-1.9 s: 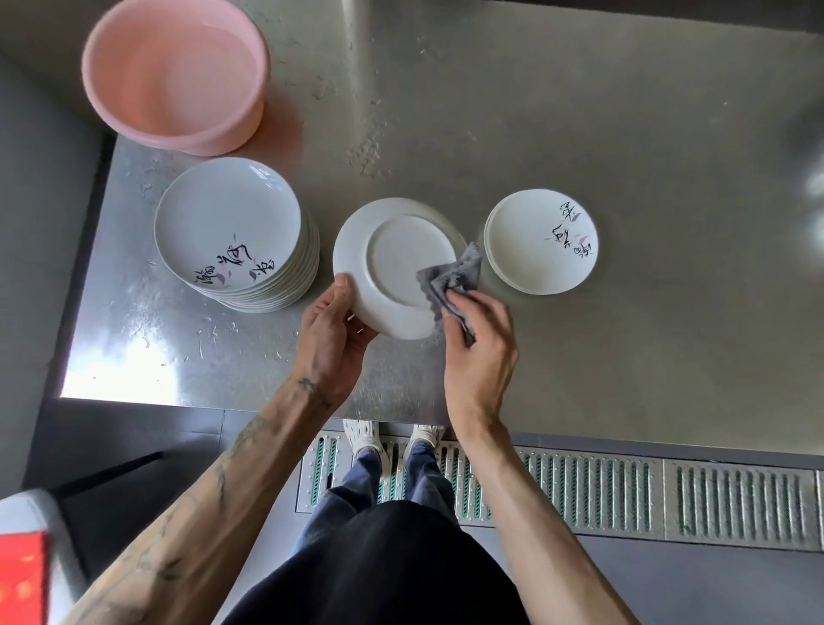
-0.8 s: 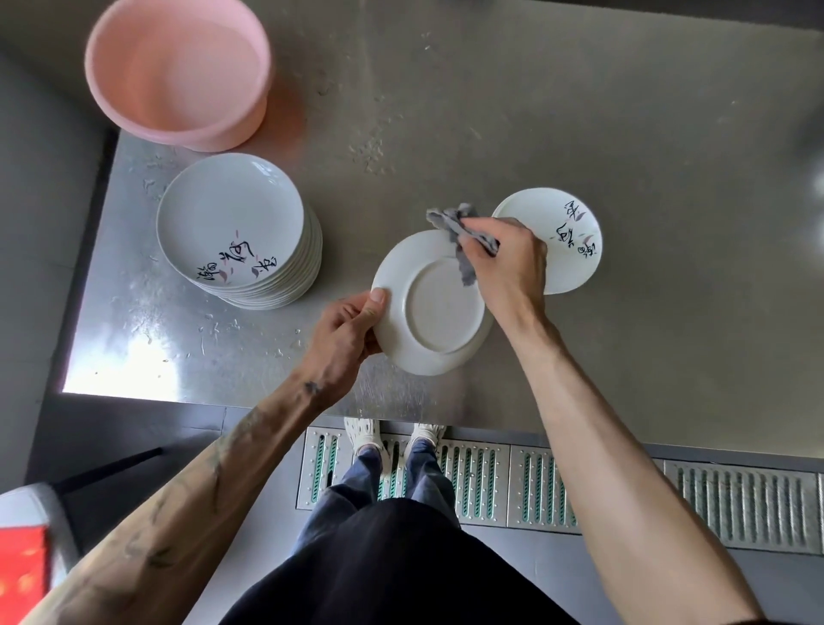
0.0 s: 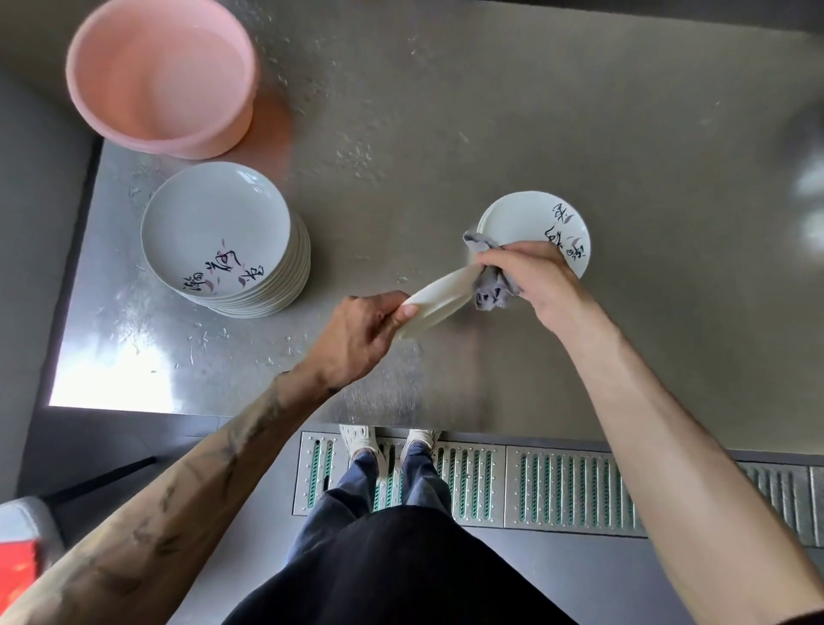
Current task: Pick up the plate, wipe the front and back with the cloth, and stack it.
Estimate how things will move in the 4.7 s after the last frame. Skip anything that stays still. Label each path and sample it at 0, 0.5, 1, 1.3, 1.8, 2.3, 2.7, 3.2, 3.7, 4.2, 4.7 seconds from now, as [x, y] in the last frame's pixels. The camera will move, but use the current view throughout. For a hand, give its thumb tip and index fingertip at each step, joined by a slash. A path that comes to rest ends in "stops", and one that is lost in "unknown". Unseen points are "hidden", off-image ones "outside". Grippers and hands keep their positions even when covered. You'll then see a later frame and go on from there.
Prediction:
gray cloth: [488, 277] [540, 278] [600, 257] [605, 252] [563, 241] [314, 205] [281, 207] [406, 234] [448, 306] [420, 294] [402, 265]
white plate with calligraphy: [440, 300] [469, 269] [532, 244] [539, 241] stops
white plate with calligraphy: [216, 231] [216, 231] [216, 231] [216, 231] [216, 231] [216, 231] [216, 232] [329, 243] [391, 314] [394, 311] [397, 311]
left hand: [413, 302]/[400, 324] [444, 319]/[398, 252] [497, 293]/[470, 225] [502, 290]/[477, 224] [486, 274]/[463, 233] [200, 249]/[160, 224] [166, 258]/[150, 240] [273, 271]/[251, 239] [351, 342]/[337, 301] [392, 362]/[338, 292] [394, 360]/[338, 292]
right hand: [475, 259]/[484, 272] [525, 292]/[538, 283] [579, 279]/[598, 259] [595, 268]/[603, 255] [565, 260]/[573, 240] [329, 229]/[321, 205] [292, 233]/[286, 208] [408, 261]/[407, 231] [448, 326]/[449, 304] [430, 315]/[432, 296] [414, 286]/[411, 273]

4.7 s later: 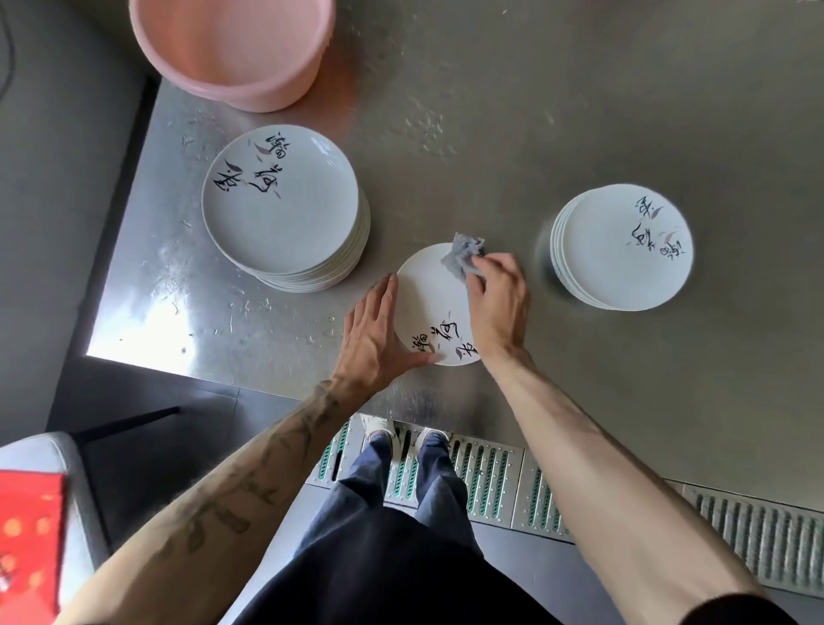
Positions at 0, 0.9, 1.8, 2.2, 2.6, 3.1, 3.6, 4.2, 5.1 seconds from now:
gray cloth: [463, 255] [455, 243] [409, 269] [407, 311] [441, 289] [465, 291] [411, 286] [434, 326] [471, 263]
right hand: [475, 280]/[472, 265] [467, 275]/[459, 256] [421, 292]/[413, 280] [414, 328]/[406, 312] [455, 316]/[445, 300] [493, 312]/[477, 297] [421, 308]/[413, 297] [447, 336]/[437, 324] [499, 280]/[484, 267]

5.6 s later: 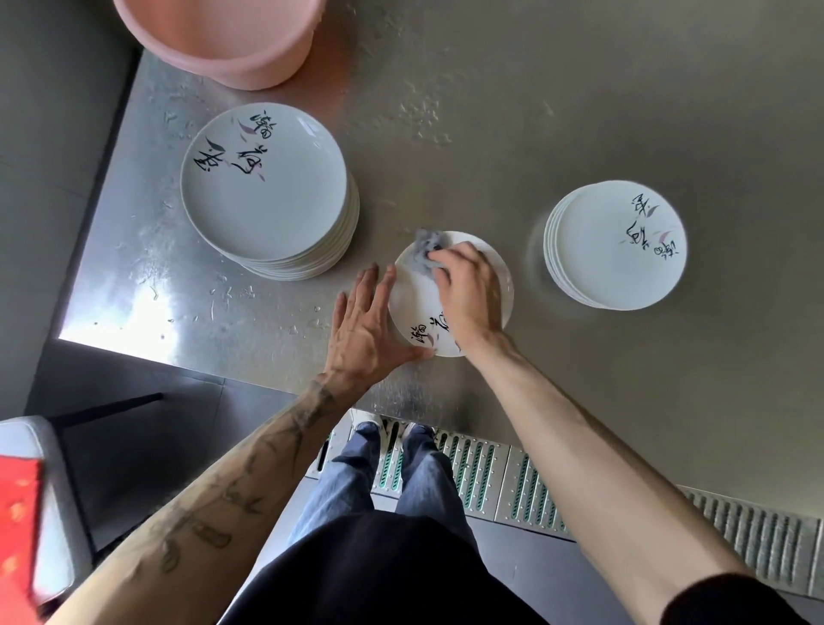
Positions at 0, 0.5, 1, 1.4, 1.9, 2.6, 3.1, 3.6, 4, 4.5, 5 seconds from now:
gray cloth: [427, 250] [460, 253] [487, 273] [461, 336] [544, 318] [509, 232] [446, 244] [539, 269] [464, 248] [468, 253] [532, 245]
white plate with calligraphy: [451, 294] [450, 295] [453, 295] [463, 303] [478, 287] [474, 300] [473, 316] [464, 277] [478, 272] [474, 270] [459, 249]
left hand: [434, 355]/[387, 264] [435, 355]/[384, 264] [435, 355]/[388, 264] [437, 356]/[414, 270] [450, 332]/[477, 302] [439, 289]/[456, 302] [440, 291]/[451, 312] [412, 273]/[437, 278] [426, 268]/[453, 269] [423, 262]/[449, 266] [402, 250]/[430, 248]
right hand: [441, 274]/[433, 257] [483, 272]/[471, 256] [508, 294]/[500, 278] [468, 354]/[468, 337] [544, 325]/[556, 310] [525, 260]/[519, 232] [479, 269]/[456, 243] [539, 300]/[538, 269] [484, 290]/[473, 251] [486, 293]/[478, 253] [538, 278]/[538, 243]

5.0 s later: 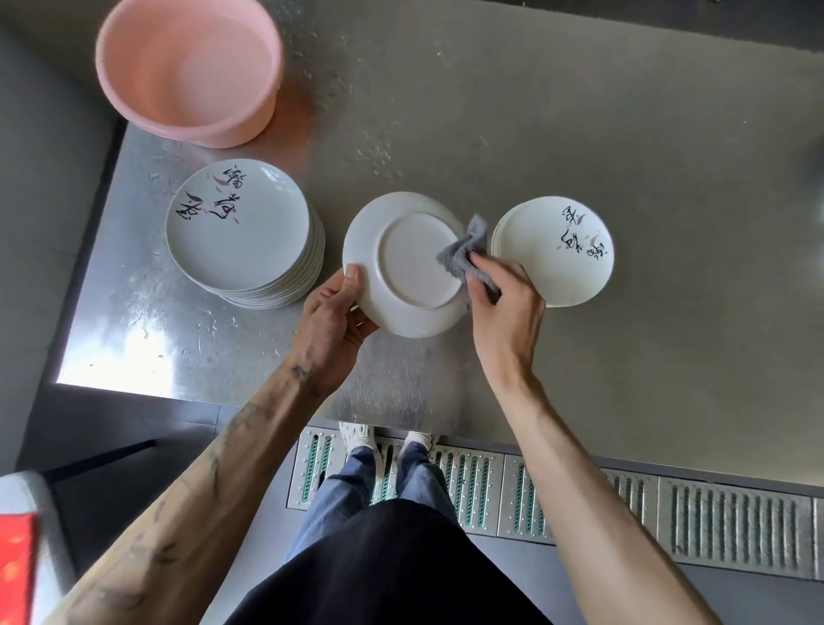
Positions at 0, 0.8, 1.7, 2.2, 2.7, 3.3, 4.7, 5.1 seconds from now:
gray cloth: [466, 255] [387, 283] [400, 292] [457, 226] [439, 229] [467, 250] [568, 324] [593, 313]
white plate with calligraphy: [407, 264] [407, 260] [399, 259] [419, 293] [416, 299] [414, 286] [542, 256] [556, 247]
left hand: [357, 269]/[384, 266] [362, 273]/[390, 270] [358, 275]/[376, 276] [366, 295]/[394, 296] [372, 297]/[400, 301] [374, 285]/[398, 293] [501, 295]/[480, 236] [516, 282]/[493, 227]
right hand: [475, 282]/[471, 253] [401, 316]/[392, 295] [416, 316]/[411, 299] [465, 243]/[460, 225] [449, 244]/[441, 227] [468, 249]/[464, 254] [574, 305]/[584, 302] [598, 301]/[608, 292]

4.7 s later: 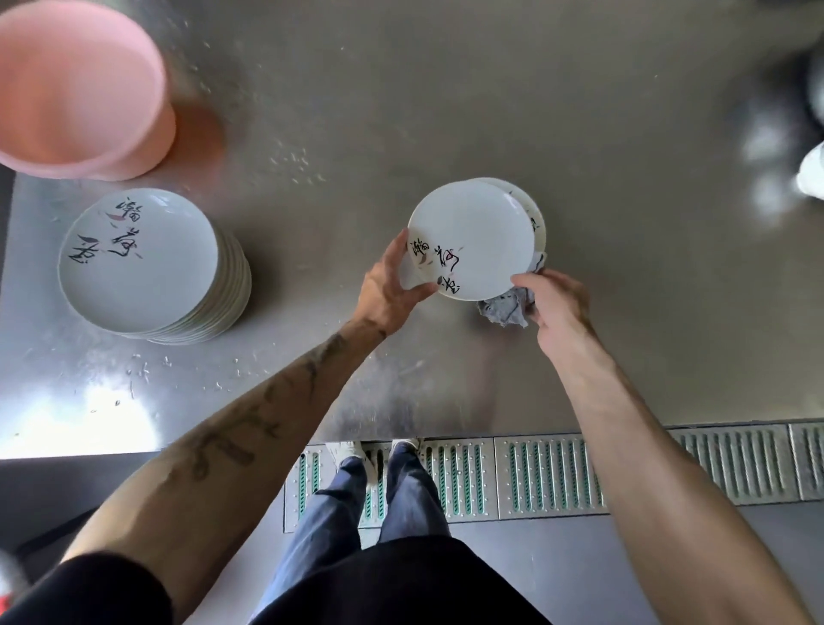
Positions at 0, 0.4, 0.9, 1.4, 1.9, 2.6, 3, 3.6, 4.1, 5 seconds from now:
gray cloth: [507, 305] [532, 291] [522, 280] [266, 239] [189, 225] [313, 235] [397, 297] [349, 294] [309, 292] [302, 297]
white plate with calligraphy: [471, 241] [486, 230] stops
white plate with calligraphy: [138, 260] [138, 260] [138, 260] [138, 260] [134, 262] [248, 262] [342, 312] [346, 318] stops
left hand: [436, 287]/[406, 231] [452, 272]/[420, 219] [443, 268]/[421, 231] [109, 289]/[99, 266] [82, 308]/[76, 289] [185, 304]/[174, 265] [295, 342]/[286, 307] [302, 348]/[284, 310] [333, 362]/[281, 308] [342, 371]/[280, 304]
right hand: [510, 285]/[518, 281] [534, 278]/[542, 266] [526, 275]/[536, 264] [266, 231]/[269, 219] [210, 254]/[191, 226] [318, 256]/[312, 232] [394, 310]/[393, 294] [359, 316]/[355, 303] [306, 309]/[311, 289] [298, 312]/[299, 294]

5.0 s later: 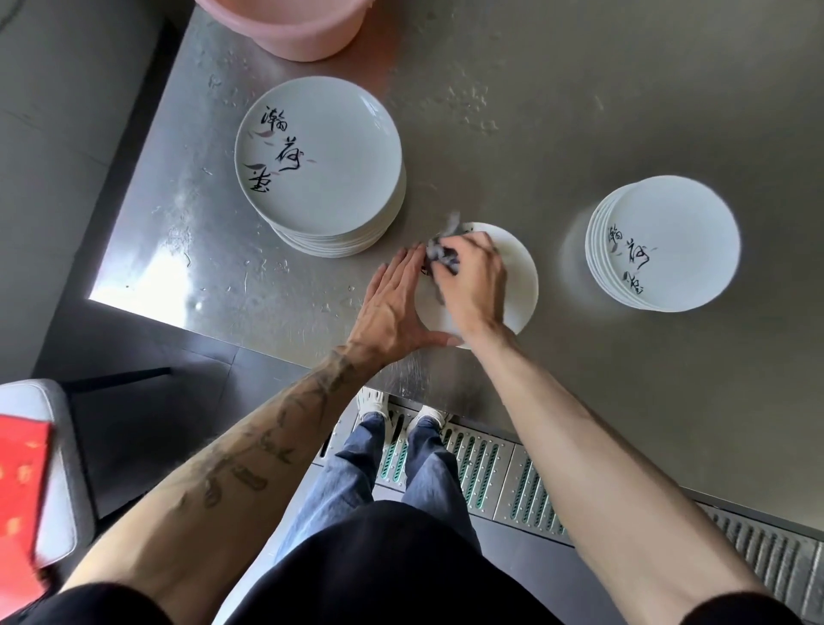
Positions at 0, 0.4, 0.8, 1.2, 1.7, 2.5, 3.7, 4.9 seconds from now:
gray cloth: [444, 247] [463, 238] [443, 254] [451, 309] [474, 251] [462, 311] [487, 262] [520, 301]
right hand: [436, 262]/[442, 243] [465, 258]/[465, 237] [443, 275]/[443, 254] [457, 328]/[452, 308] [482, 281]/[475, 262] [468, 330]/[463, 310] [515, 286]/[494, 270] [526, 325]/[525, 307]

